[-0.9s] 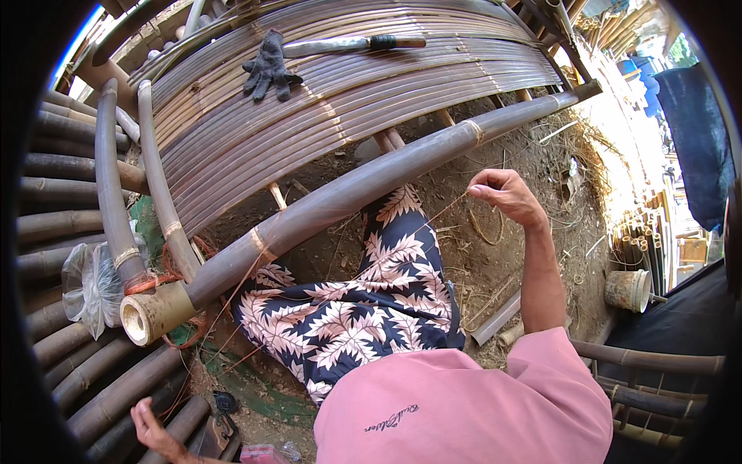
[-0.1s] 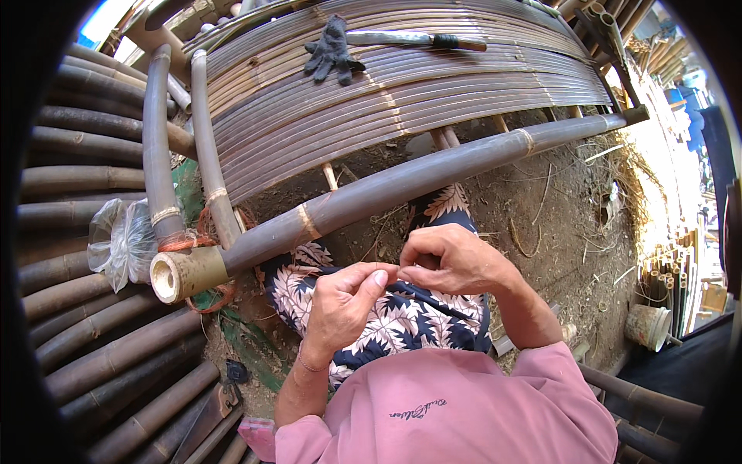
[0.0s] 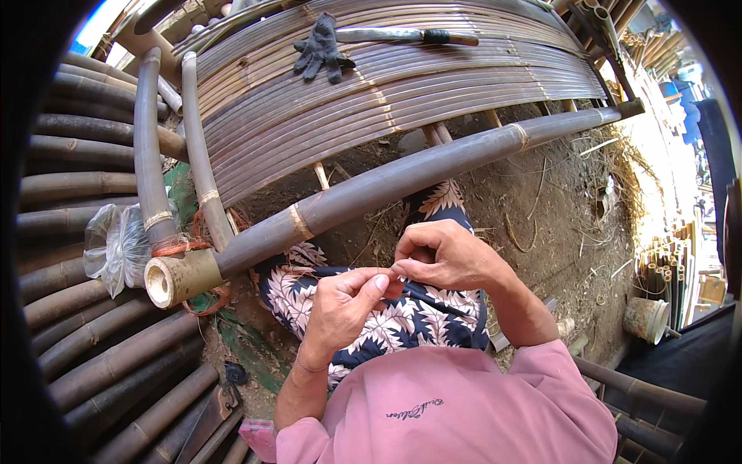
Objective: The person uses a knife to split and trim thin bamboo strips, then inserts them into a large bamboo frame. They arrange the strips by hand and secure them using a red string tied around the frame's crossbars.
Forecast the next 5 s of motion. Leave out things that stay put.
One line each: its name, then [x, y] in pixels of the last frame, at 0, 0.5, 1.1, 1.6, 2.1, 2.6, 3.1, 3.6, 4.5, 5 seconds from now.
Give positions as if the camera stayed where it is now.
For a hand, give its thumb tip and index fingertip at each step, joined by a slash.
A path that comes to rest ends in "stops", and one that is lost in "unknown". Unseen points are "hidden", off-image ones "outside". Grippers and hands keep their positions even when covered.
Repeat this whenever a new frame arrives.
thin red string: [395, 275] [387, 283] [370, 297] [412, 210] [477, 141] [478, 141] [498, 129] [473, 128] [474, 135] [496, 137]
long thin bamboo slat: [417, 124] [417, 124] [417, 124] [417, 124] [417, 124] [417, 124] [417, 124] [417, 124] [467, 113] [497, 111]
left hand: [383, 278]/[394, 277] [380, 287]/[391, 292] [362, 301]/[372, 308] [382, 211]/[387, 220] [467, 132]/[460, 136] [477, 132]/[468, 136] [500, 132]/[493, 131] [488, 127]/[483, 131] [496, 128]/[492, 132] [495, 134]/[490, 136]
right hand: [398, 270]/[404, 261] [386, 276]/[378, 258] [366, 272]/[368, 271] [446, 202]/[443, 190] [498, 126]/[496, 128] [489, 133]/[482, 134] [506, 124]/[499, 123] [468, 117]/[458, 120] [450, 117]/[443, 115] [504, 138]/[491, 123]

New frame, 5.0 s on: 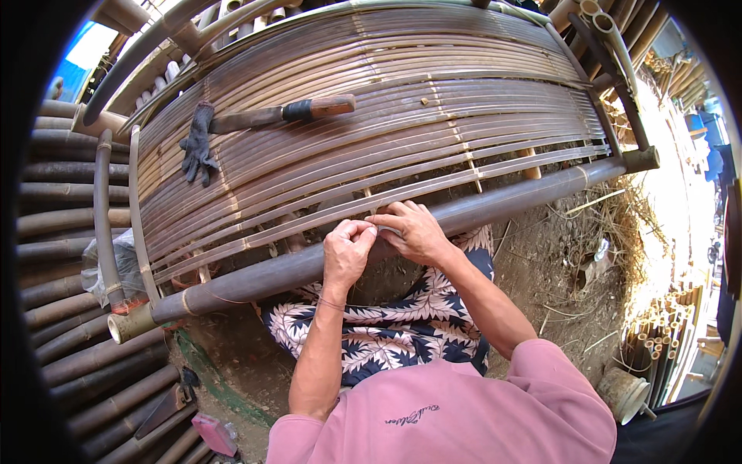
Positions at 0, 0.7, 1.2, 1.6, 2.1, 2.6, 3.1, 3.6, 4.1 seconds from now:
left hand: [371, 229]/[370, 229] [367, 226]/[364, 225] [367, 221]/[369, 224] [366, 220]/[365, 223] [356, 222]/[358, 237] [363, 231]/[358, 226] [373, 221]/[372, 225] [364, 218]/[361, 217] [367, 220]/[368, 224]
right hand: [390, 229]/[374, 211] [380, 228]/[377, 222] [394, 223]/[385, 200] [388, 229]/[386, 217] [389, 213]/[389, 208] [394, 217]/[399, 215] [379, 218]/[383, 215] [375, 222]/[377, 217] [385, 223]/[382, 213]

